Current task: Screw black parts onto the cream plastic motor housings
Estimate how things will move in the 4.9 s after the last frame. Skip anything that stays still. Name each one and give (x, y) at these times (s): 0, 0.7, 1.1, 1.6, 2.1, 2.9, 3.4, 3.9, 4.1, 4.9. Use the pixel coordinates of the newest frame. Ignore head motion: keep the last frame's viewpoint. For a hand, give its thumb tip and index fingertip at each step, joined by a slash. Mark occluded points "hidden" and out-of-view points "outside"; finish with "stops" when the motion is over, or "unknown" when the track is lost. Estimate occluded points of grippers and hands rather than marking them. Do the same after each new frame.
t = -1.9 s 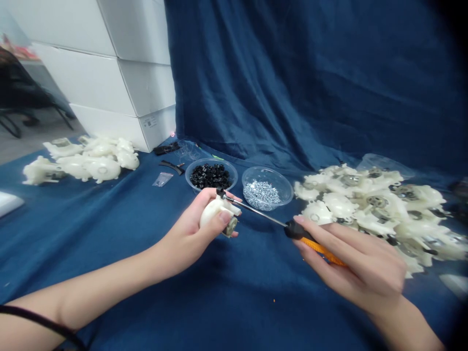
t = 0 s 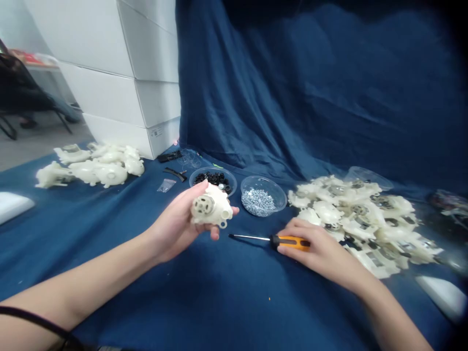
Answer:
orange and black screwdriver: (276, 241) (279, 237) (281, 233) (281, 233) (281, 233) (274, 238) (283, 232) (284, 236) (285, 236) (282, 242)
cream plastic motor housing: (212, 208) (217, 243) (214, 244) (213, 238) (214, 246) (224, 225) (219, 214) (221, 217) stops
left hand: (212, 186)/(219, 193) (230, 219)/(229, 231) (228, 228)/(229, 236) (230, 223)/(231, 232) (231, 229)/(232, 238) (227, 202)/(239, 209) (231, 209)/(231, 199) (232, 210)/(233, 204) (233, 211)/(233, 204) (232, 226)/(237, 198)
right hand: (282, 246)/(278, 243) (237, 240)/(241, 235) (241, 239)/(236, 242) (248, 237)/(244, 229) (241, 245)/(243, 242) (275, 253)/(268, 230) (292, 242)/(282, 224) (293, 242)/(285, 224) (295, 242)/(285, 224) (286, 245)/(278, 237)

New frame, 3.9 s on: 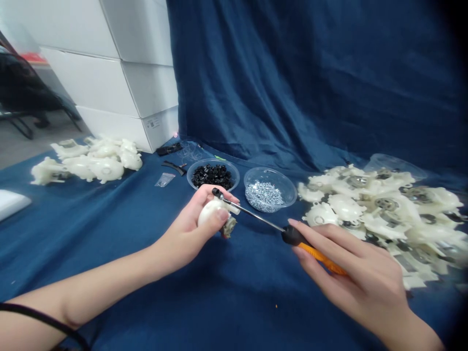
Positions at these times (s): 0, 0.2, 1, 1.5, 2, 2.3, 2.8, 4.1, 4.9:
orange and black screwdriver: (292, 236) (294, 236) (291, 242) (287, 244) (285, 238) (270, 228) stops
cream plastic motor housing: (217, 216) (218, 217) (217, 218) (217, 218) (213, 208) (208, 230) (213, 255) (214, 252) outside
left hand: (230, 209)/(232, 200) (231, 209)/(232, 200) (231, 225)/(237, 193) (232, 227)/(237, 186) (211, 188)/(217, 192) (221, 209)/(231, 212) (230, 233)/(235, 240) (243, 243)/(238, 238) (246, 236)/(246, 248)
right hand: (305, 245)/(294, 224) (307, 246)/(294, 224) (296, 250)/(286, 238) (297, 242)/(284, 260) (297, 247)/(291, 241) (274, 237)/(269, 218) (236, 257)/(239, 250) (243, 270)/(239, 261) outside

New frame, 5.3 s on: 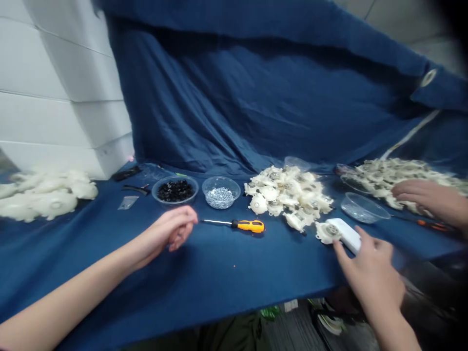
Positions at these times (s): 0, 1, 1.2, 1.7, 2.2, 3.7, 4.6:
cream plastic motor housing: hidden (107, 196) (169, 222) (170, 220) (177, 223) (177, 219) (180, 220)
left hand: (198, 213)/(194, 221) (133, 201)/(109, 193) (187, 212)/(174, 208) (180, 229)/(186, 205) (183, 232)/(191, 208) (188, 227)/(189, 211) (181, 220)/(190, 210)
right hand: (335, 236)/(350, 228) (190, 189)/(190, 184) (174, 192)/(179, 185) (178, 199)/(183, 196) (177, 197)/(180, 197) (207, 214)/(202, 209) (205, 214)/(202, 217)

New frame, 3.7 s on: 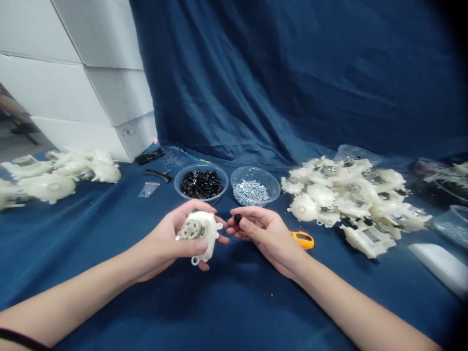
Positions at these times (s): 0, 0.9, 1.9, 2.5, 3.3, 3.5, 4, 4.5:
cream plastic motor housing: (199, 235) (205, 238) (204, 243) (204, 246) (210, 238) (208, 234) stops
small black plastic part: (238, 219) (232, 224) (228, 234) (227, 237) (228, 232) (228, 231) (221, 254) (214, 247)
left hand: (214, 245)/(214, 214) (204, 231)/(215, 213) (197, 230)/(220, 219) (196, 238)/(221, 222) (208, 231)/(220, 221) (210, 248)/(223, 231) (213, 258)/(222, 255) (211, 253)/(215, 248)
right hand: (239, 222)/(231, 212) (236, 220)/(231, 223) (229, 244)/(225, 232) (230, 247)/(224, 236) (230, 237)/(227, 231) (230, 238)/(227, 230) (221, 260)/(221, 250) (229, 247)/(231, 236)

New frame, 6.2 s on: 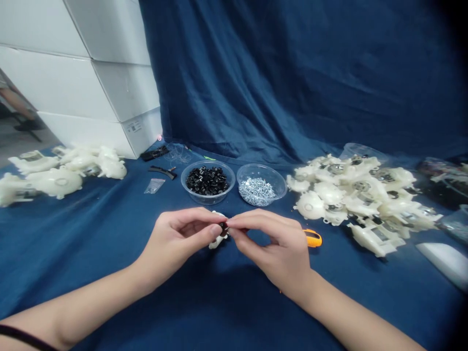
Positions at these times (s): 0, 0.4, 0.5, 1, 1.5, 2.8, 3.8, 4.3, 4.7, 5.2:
small black plastic part: (223, 227) (224, 229) (224, 229) (223, 230) (223, 231) (223, 227) (226, 235) (229, 236) (226, 236) (223, 225)
left hand: (222, 231)/(227, 220) (223, 233)/(228, 222) (223, 233)/(228, 222) (222, 237)/(227, 224) (220, 235)/(228, 230) (221, 233)/(225, 225) (224, 239)/(231, 233) (226, 248)/(229, 233) (222, 244)/(231, 235) (226, 233)/(226, 226)
right hand: (235, 232)/(227, 228) (236, 233)/(227, 228) (236, 233)/(227, 229) (231, 236)/(229, 230) (232, 233)/(226, 226) (230, 233)/(226, 227) (233, 234)/(229, 243) (237, 226)/(239, 247) (232, 224)/(238, 250) (235, 230)/(233, 223)

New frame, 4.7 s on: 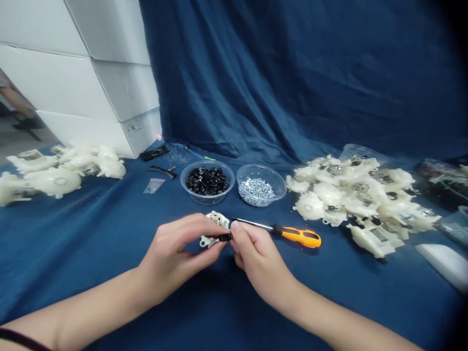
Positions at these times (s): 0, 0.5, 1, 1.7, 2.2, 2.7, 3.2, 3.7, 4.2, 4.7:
orange and black screwdriver: (281, 231) (281, 231) (281, 231) (272, 232) (269, 221) (243, 223) (267, 229) (263, 235) (263, 230) (260, 229)
small black plastic part: (225, 237) (222, 225) (224, 233) (213, 212) (209, 211) (220, 229) (194, 195) (201, 202) (199, 204) (201, 207)
small silver screw: hidden (228, 226) (224, 220) (220, 212) (216, 210) (222, 228) (197, 195) (204, 203) (204, 206) (206, 208)
left hand: (220, 244)/(230, 236) (225, 234)/(225, 226) (222, 243)/(224, 237) (216, 222)/(215, 211) (215, 222)/(213, 211) (223, 232)/(224, 222) (197, 194)/(199, 190) (200, 205)/(201, 198) (199, 210)/(206, 199) (202, 213)/(208, 204)
right hand: (232, 224)/(237, 251) (235, 231)/(232, 224) (232, 232)/(230, 243) (259, 229)/(266, 223) (261, 228)/(259, 222) (228, 229)/(230, 224) (268, 239)/(261, 215) (267, 244)/(257, 223) (268, 237)/(255, 215) (264, 235)/(256, 227)

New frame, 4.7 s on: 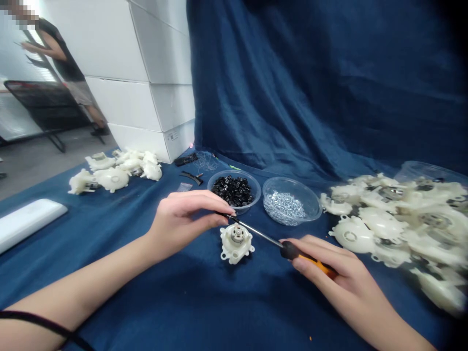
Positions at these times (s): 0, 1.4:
orange and black screwdriver: (290, 251) (290, 241)
left hand: (229, 223)/(237, 216) (224, 215)/(232, 206)
right hand: (295, 259)/(285, 248) (304, 244)/(295, 246)

